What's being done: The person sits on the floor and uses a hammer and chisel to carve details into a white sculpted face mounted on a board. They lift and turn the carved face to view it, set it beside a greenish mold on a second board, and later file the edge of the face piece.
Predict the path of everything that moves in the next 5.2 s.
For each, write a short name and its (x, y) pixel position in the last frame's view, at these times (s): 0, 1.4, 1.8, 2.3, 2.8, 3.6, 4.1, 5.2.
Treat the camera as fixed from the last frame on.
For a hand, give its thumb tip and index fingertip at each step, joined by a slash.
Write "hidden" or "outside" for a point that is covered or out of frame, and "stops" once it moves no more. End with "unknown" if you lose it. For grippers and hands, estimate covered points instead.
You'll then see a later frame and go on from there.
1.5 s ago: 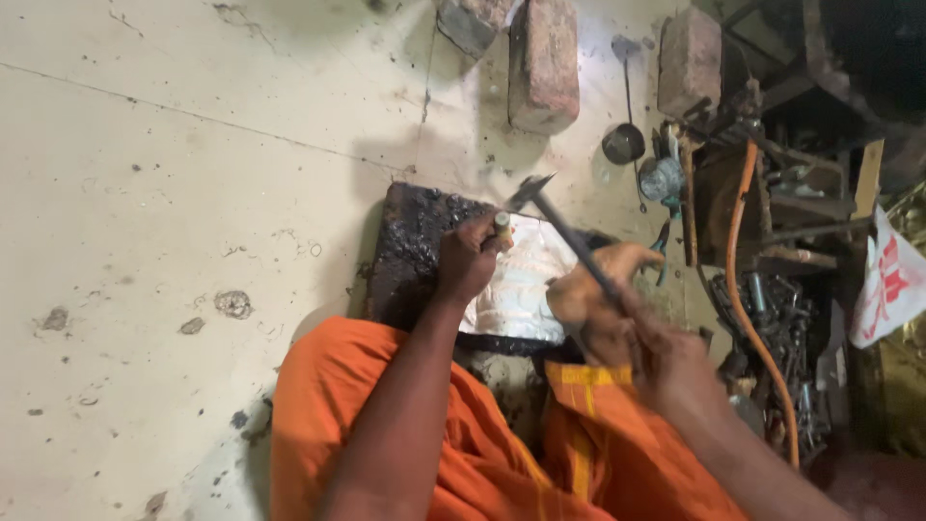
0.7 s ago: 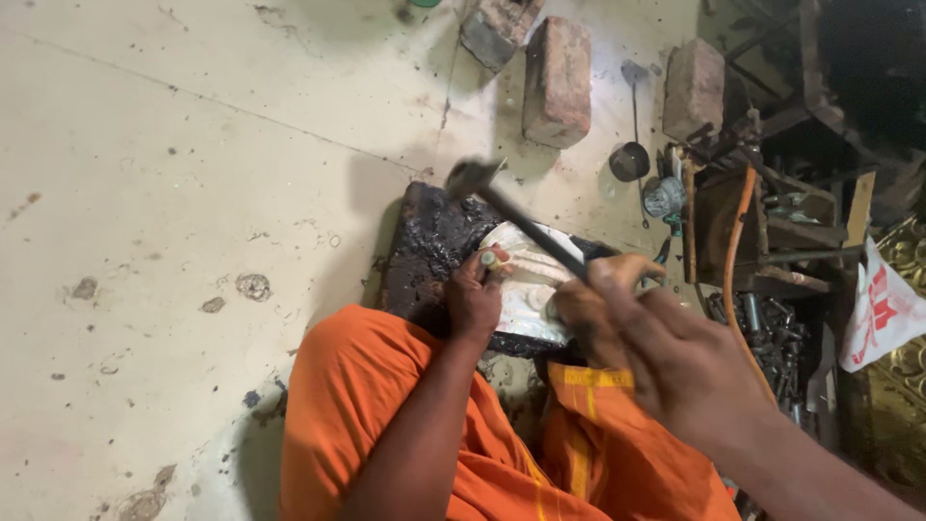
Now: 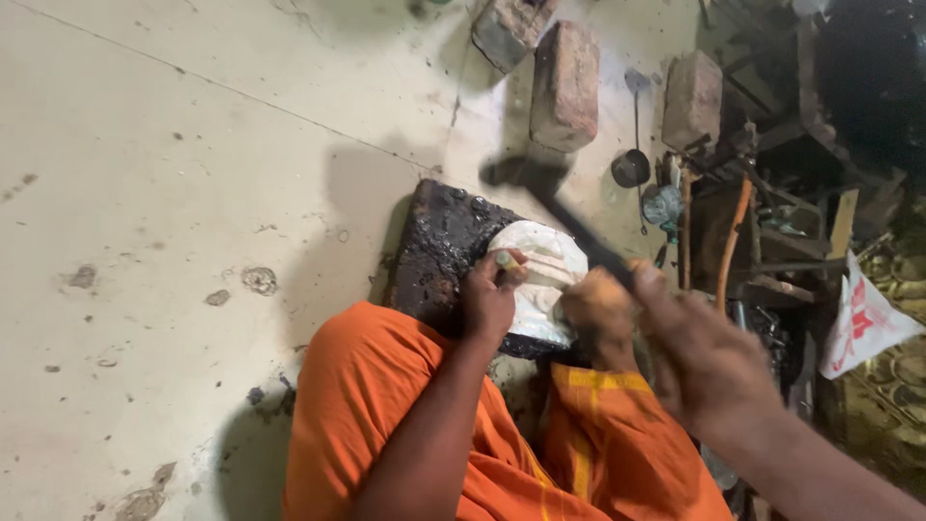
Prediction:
dark metal hammer: (582, 236) (565, 281) (600, 278) (592, 326) (646, 363) (629, 338) (641, 344) (619, 355)
short brass-colored chisel: (508, 265) (514, 270) (521, 276) (541, 282) (551, 280) (573, 285) (567, 256) (578, 278)
left hand: (527, 271)/(522, 260) (523, 278)/(524, 268) (531, 275)/(531, 264) (534, 282)/(539, 261) (538, 284)/(540, 269) (556, 281)/(531, 277) (524, 258)/(525, 242) (527, 274)/(528, 261)
right hand: (646, 334)/(623, 261) (644, 359)/(611, 286) (660, 374)/(646, 319) (645, 406)/(639, 351) (661, 408)/(686, 369) (640, 414)/(624, 399) (635, 415)/(667, 380) (605, 408)/(647, 370)

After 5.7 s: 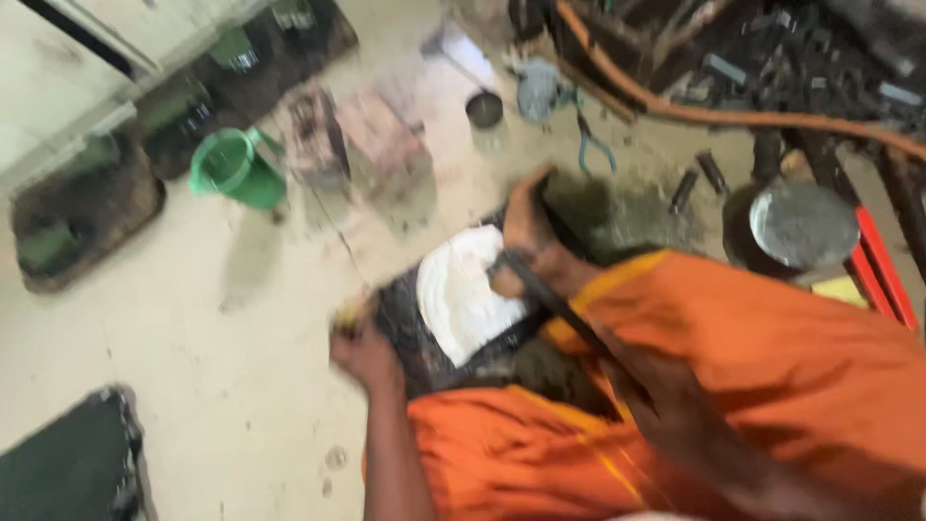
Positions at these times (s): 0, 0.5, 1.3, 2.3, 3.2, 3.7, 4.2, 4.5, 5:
dark metal hammer: (561, 308) (521, 518) (542, 516) hidden hidden hidden hidden hidden hidden
short brass-colored chisel: (349, 316) (338, 459) (355, 514) stops
silvery-white embossed face sheet: (469, 292) (469, 292) (469, 292) (469, 292) (500, 259) (513, 260) (534, 285) stops
left hand: (369, 313)/(365, 309) (357, 442)/(347, 449) (406, 327)/(363, 338) (439, 323)/(423, 316) (439, 298)/(431, 282) (442, 301)/(433, 279) (455, 324)/(445, 304) (453, 332)/(445, 311) (455, 335)/(448, 314)
right hand: (606, 371)/(594, 316) outside/(574, 517) (611, 515)/(589, 491) (604, 297)/(601, 274) (577, 263)/(574, 242) (595, 252)/(595, 244) (624, 270)/(620, 261) stops

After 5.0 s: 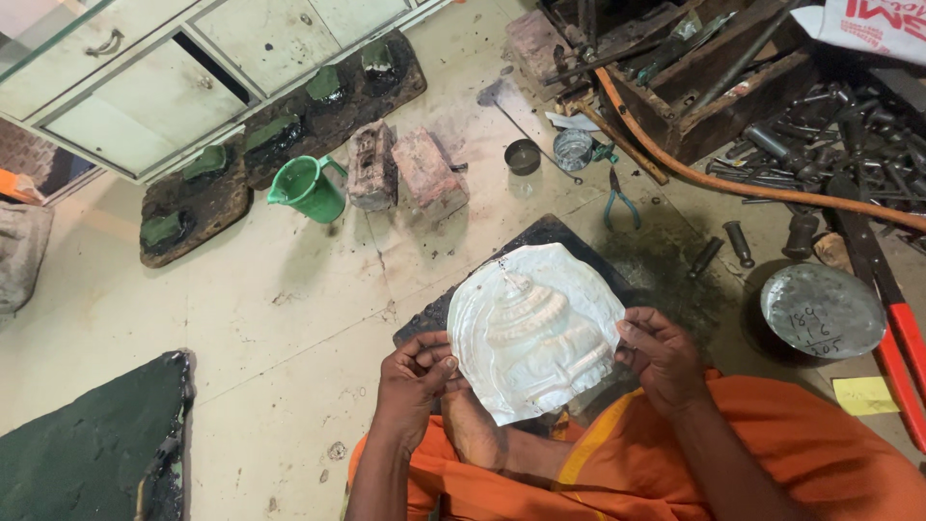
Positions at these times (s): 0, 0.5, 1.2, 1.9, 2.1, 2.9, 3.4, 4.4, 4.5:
silvery-white embossed face sheet: (534, 331) (538, 332) (540, 332) (642, 370) (693, 394) (676, 367) (660, 342) stops
left hand: (453, 360)/(450, 339) (455, 365)/(454, 347) (462, 366)/(459, 347) (558, 451)/(538, 474) (630, 508)/(636, 483) (611, 450)/(610, 436) (600, 427)/(600, 411) (605, 422)/(608, 401) (604, 421)/(609, 397)
right hand: (628, 326)/(626, 320) (628, 325)/(628, 317) (631, 322)/(631, 315) (675, 318)/(671, 297) (716, 301)/(690, 285) (731, 306)/(709, 293) (718, 309)/(688, 295) (713, 307)/(682, 294) (711, 307)/(680, 295)

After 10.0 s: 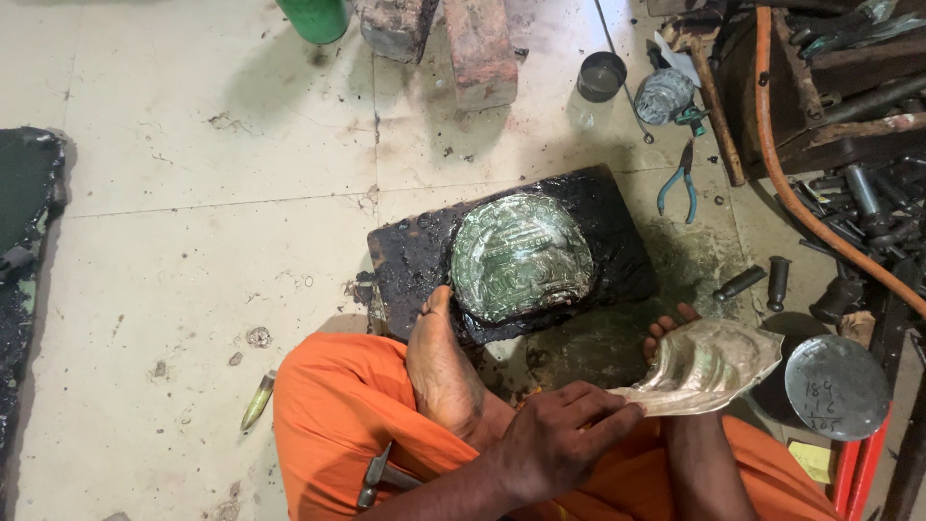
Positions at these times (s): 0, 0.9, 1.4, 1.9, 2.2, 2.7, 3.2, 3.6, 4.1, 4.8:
silvery-white embossed face sheet: (706, 368) (706, 363) (705, 364) (584, 300) (526, 263) (522, 258) (522, 248) (527, 263) stops
left hand: (605, 432)/(637, 410) (607, 432)/(635, 411) (608, 429)/(636, 407) (501, 313)/(507, 288) (457, 263)/(460, 244) (471, 271)/(462, 231) (526, 315)/(528, 267) outside outside outside
right hand: (719, 330)/(683, 305) (712, 317)/(684, 297) (712, 320)/(683, 303) (667, 308)/(651, 293) (611, 322)/(624, 277) (619, 313)/(614, 288) (618, 307)/(614, 285) (478, 427)/(459, 399) (375, 452)/(361, 426) (367, 481)/(359, 459)

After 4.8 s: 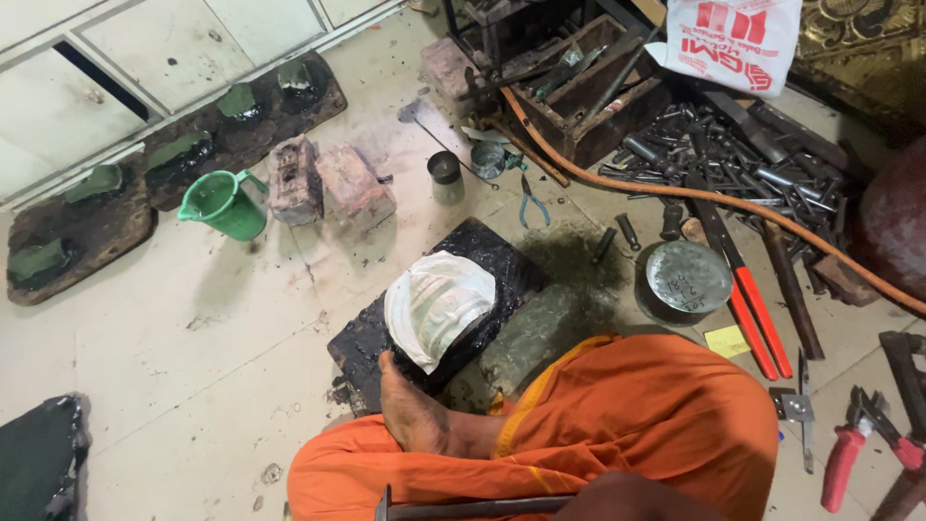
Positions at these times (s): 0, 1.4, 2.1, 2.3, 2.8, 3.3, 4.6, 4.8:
dark metal hammer: (470, 508) (470, 508) (470, 508) (470, 508) (470, 508) (470, 508) (535, 321) (527, 328)
silvery-white embossed face sheet: (438, 308) (449, 303) (432, 276) (431, 280) (437, 309) (440, 307) stops
left hand: (124, 141)/(52, 98) (462, 315)/(437, 261) (420, 296)/(418, 273) (426, 305)/(423, 280) (479, 337)/(467, 304) (468, 365)/(467, 303) (469, 323)/(486, 299) (469, 329)/(484, 304)
right hand: outside/(363, 509) (490, 420)/(495, 418) (478, 423)/(478, 423) (479, 421)/(480, 423) (479, 421)/(481, 422) (480, 501)/(486, 492) (542, 350)/(545, 323) (530, 350)/(534, 325)

